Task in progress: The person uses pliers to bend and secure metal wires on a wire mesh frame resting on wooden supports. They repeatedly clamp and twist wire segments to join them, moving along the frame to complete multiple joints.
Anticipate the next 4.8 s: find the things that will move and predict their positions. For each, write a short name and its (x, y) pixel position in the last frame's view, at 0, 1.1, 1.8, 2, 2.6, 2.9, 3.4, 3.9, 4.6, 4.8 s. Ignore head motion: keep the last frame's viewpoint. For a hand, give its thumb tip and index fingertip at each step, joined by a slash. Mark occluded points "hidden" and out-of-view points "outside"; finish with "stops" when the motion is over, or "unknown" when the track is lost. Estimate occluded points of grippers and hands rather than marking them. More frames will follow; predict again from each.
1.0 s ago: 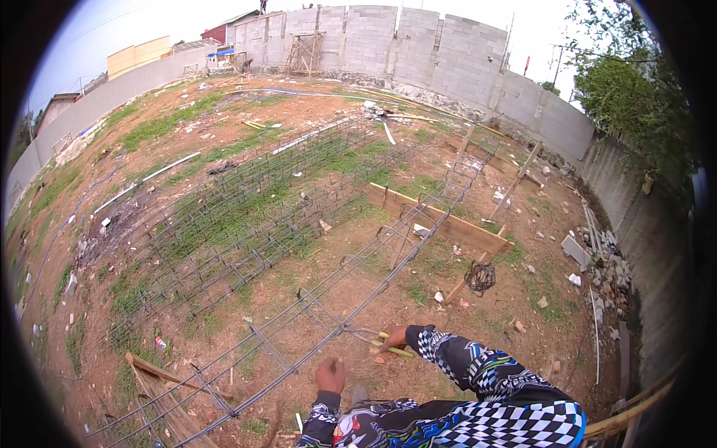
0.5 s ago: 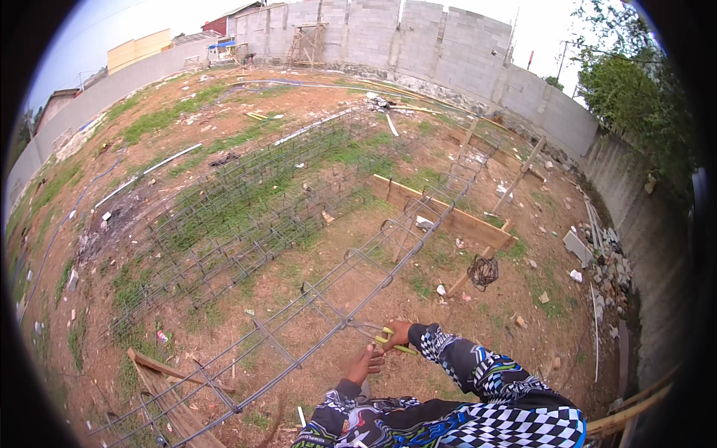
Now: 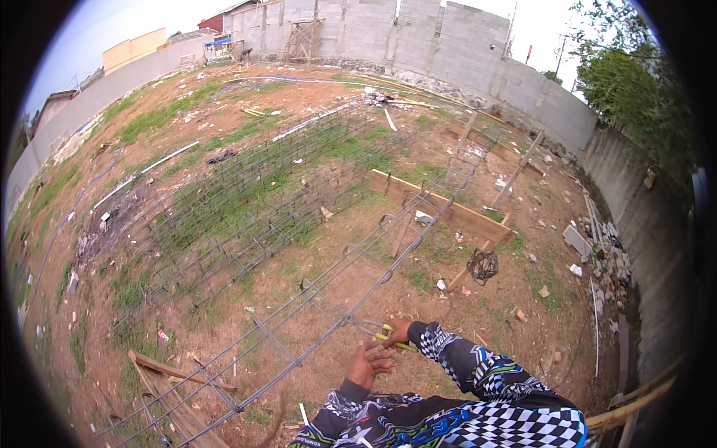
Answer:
yellow-handled pliers: (379, 332) (374, 324) (390, 372) (365, 362) outside outside stops
short thin tie wire: hidden hidden (349, 334) (236, 395) outside outside hidden hidden hidden hidden
left hand: (363, 342)/(380, 344) (377, 340)/(387, 343) (353, 344)/(366, 341) (251, 398)/(246, 387) outside outside outside outside outside outside
right hand: (382, 349)/(385, 340) (385, 335)/(387, 322) (390, 376)/(382, 372) (371, 383)/(357, 373) outside outside (361, 407)/(353, 405) (529, 394)/(545, 384) unknown

